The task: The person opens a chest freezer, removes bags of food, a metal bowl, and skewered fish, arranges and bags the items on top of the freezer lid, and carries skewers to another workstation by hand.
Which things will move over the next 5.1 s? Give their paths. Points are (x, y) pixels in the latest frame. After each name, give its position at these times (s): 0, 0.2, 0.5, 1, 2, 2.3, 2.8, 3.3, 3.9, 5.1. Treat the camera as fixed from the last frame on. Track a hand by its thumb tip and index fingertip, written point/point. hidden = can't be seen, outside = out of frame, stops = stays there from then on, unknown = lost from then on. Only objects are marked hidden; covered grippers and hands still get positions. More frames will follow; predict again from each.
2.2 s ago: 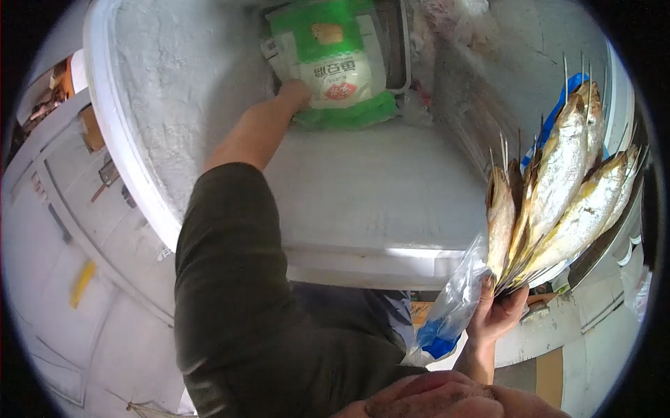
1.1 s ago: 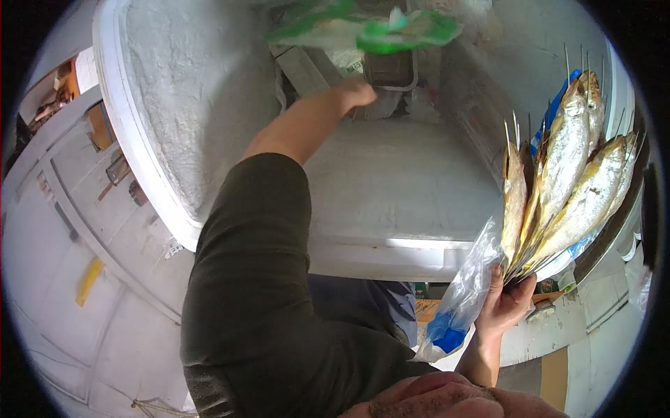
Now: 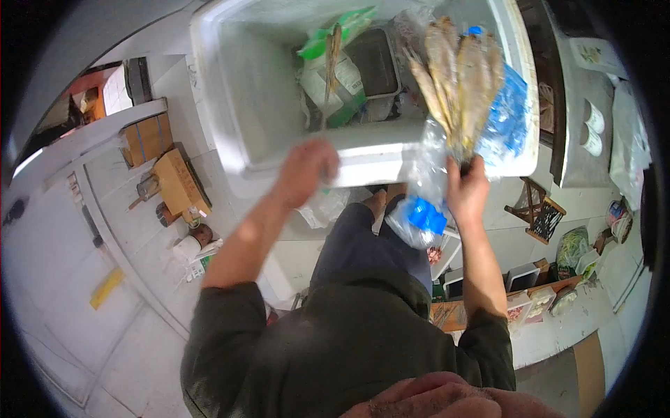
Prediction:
clear and blue plastic bag: (461, 157) (458, 135) (471, 127) (468, 123) (463, 153) (461, 146) (415, 128) (350, 82) stops
large bunch of skewered fish: (459, 84) (435, 80) (450, 84) (448, 88) (453, 97) (439, 115) (501, 116) (520, 161) (481, 160) (474, 163)
single skewered fish: (333, 57) (345, 75) (384, 69) hidden hidden hidden hidden hidden hidden hidden
left hand: (331, 155)/(330, 169) (385, 200)/(404, 204) (407, 193)/(414, 191) (431, 194)/(427, 181) (410, 208)/(412, 188) (406, 206)/(405, 200) (351, 175)/(352, 168) (486, 253)/(471, 217) (480, 213)/(471, 212) (466, 208)/(465, 212)
right hand: (453, 160)/(462, 166) (429, 157)/(443, 163) (431, 160)/(444, 164) (431, 158)/(444, 155) (456, 171)/(465, 166) (455, 179)/(469, 170) (491, 196)/(494, 190) (490, 241)/(506, 232) (466, 245)/(488, 218) (482, 232)/(483, 227)

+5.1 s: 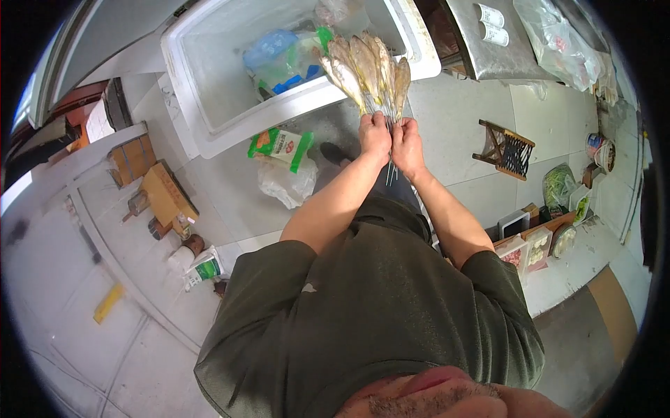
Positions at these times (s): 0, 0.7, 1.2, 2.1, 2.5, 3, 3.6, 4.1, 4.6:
green and white plastic food bag: (298, 61) (298, 61) (298, 61) (298, 61) (298, 61) (301, 64) (297, 53) (157, 189) (108, 137)
clear and blue plastic bag: (276, 63) (276, 63) (276, 63) (279, 63) (285, 34) (281, 24) stops
large bunch of skewered fish: (368, 73) (378, 70) (403, 63) (454, 70) (462, 80) (468, 69) (496, 86) (561, 96) hidden
white chest freezer lid: (105, 42) (105, 42) (105, 42) (105, 42) (105, 42) (105, 42) (105, 42) (105, 42) outside
left hand: (378, 112)/(382, 118) (386, 113)/(387, 118) (286, 67)/(281, 56) (289, 84)/(284, 89) (269, 37)/(270, 39) (303, 70)/(318, 56) (303, 49)/(306, 45) (83, 166)/(86, 185) unknown
right hand: (398, 124)/(401, 123) (393, 123)/(396, 119) (422, 121)/(419, 127) (449, 144)/(444, 151) (452, 154)/(448, 151) (457, 148)/(454, 138) (471, 155)/(468, 146) (521, 166)/(515, 165) (581, 195)/(571, 193)

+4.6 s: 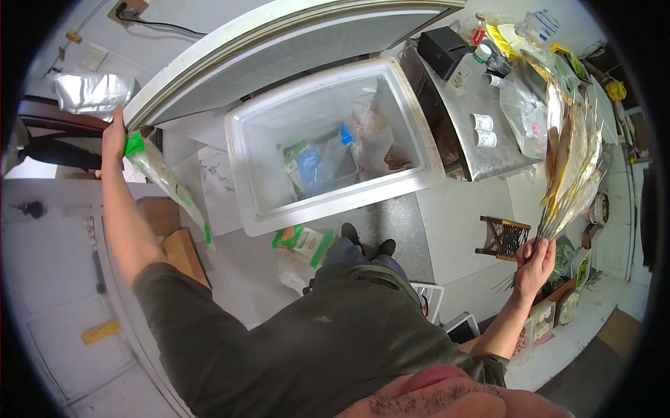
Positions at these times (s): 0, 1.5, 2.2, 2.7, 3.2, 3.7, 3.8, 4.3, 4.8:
green and white plastic food bag: (167, 183) (261, 135) (266, 142) stops
large bunch of skewered fish: (571, 157) (362, 120) (369, 119) (365, 120) (373, 118) stops
white chest freezer lid: (277, 52) (328, 146) stops
left hand: (120, 106)/(126, 121) (298, 162)/(297, 162) (355, 172)/(349, 177) (369, 158)/(362, 163) (348, 157)/(349, 159) (355, 170)/(360, 173) (356, 173)/(360, 174) (360, 185)/(359, 181) (357, 184)/(356, 181)
right hand: (545, 239)/(538, 241) (383, 160)/(385, 166) (398, 155)/(395, 158) (405, 157)/(404, 160) (419, 151)/(419, 151) (410, 147)/(410, 144) (388, 157)/(387, 157) (358, 166)/(357, 170) (357, 169)/(356, 173)

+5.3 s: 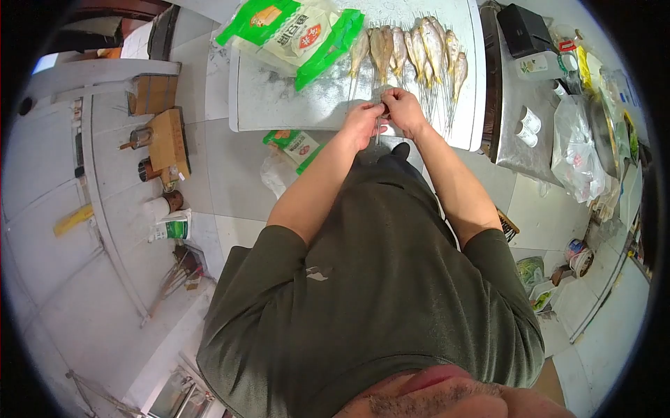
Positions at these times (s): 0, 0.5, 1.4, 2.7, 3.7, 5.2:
small bunch of skewered fish: (382, 50) (383, 51) (385, 46) (350, 40) (374, 46) (322, 63)
left hand: (383, 106)/(385, 107) (382, 105)/(382, 111) (377, 101)/(382, 102) (355, 101)/(348, 94) (391, 124)/(382, 103) (267, 48)/(263, 49)
right hand: (384, 95)/(383, 100) (382, 93)/(378, 98) (381, 90)/(378, 96) (410, 101)/(416, 99) (384, 92)/(381, 99) (374, 90)/(378, 90)

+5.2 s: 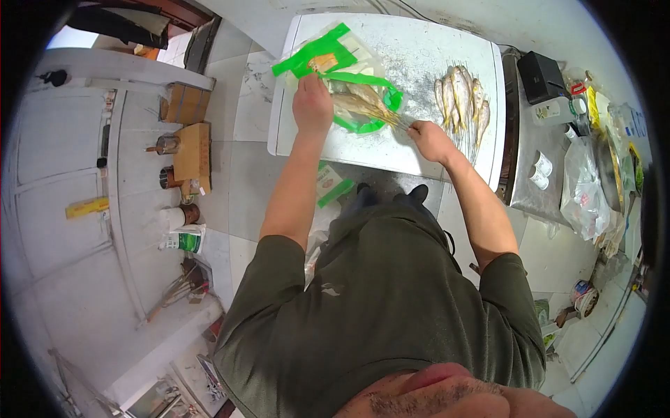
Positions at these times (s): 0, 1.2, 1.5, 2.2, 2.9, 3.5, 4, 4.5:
green and white plastic food bag: (337, 79) (337, 90) (332, 88) (335, 91) (342, 95) stops
small bunch of skewered fish: (362, 101) (366, 105) (361, 103) (340, 90) (371, 66) stops
pair of skewered fish: hidden hidden hidden hidden hidden hidden (449, 84) (421, 101)
left hand: (322, 80)/(319, 81) (336, 109)/(330, 101) (324, 90)/(317, 83) (349, 117)/(347, 108) (333, 131)/(334, 123) (450, 159)/(446, 157) (450, 138)/(452, 140) (429, 150)/(426, 152)
right hand: (410, 132)/(413, 132) (397, 122)/(400, 125) (400, 122)/(404, 127) (382, 119)/(385, 121) (410, 141)/(413, 139) (464, 137)/(472, 138) (456, 128)/(453, 128) (431, 140)/(428, 143)

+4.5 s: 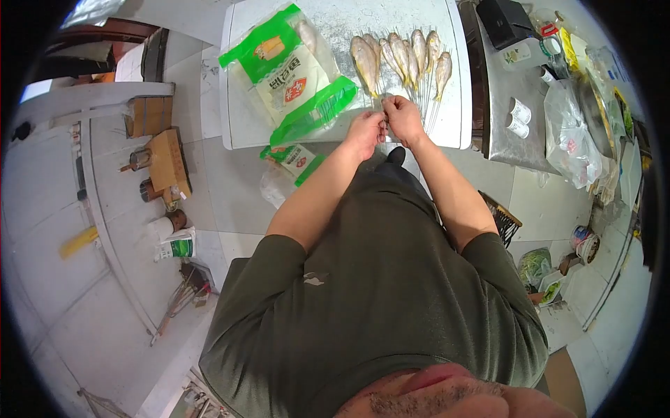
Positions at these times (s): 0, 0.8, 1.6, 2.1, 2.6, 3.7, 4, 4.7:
left hand: (383, 113)/(381, 116) (368, 104)/(370, 112) (373, 100)/(376, 108) (373, 93)/(375, 102) (374, 91)/(373, 99) (356, 46)/(355, 40) (368, 50)/(364, 42) (377, 57)/(366, 47)
right hand: (386, 102)/(383, 106) (380, 96)/(379, 100) (380, 96)/(378, 101) (382, 93)/(381, 98) (381, 93)/(380, 98) (398, 112)/(398, 114) (385, 39)/(377, 43) (375, 40)/(369, 50)

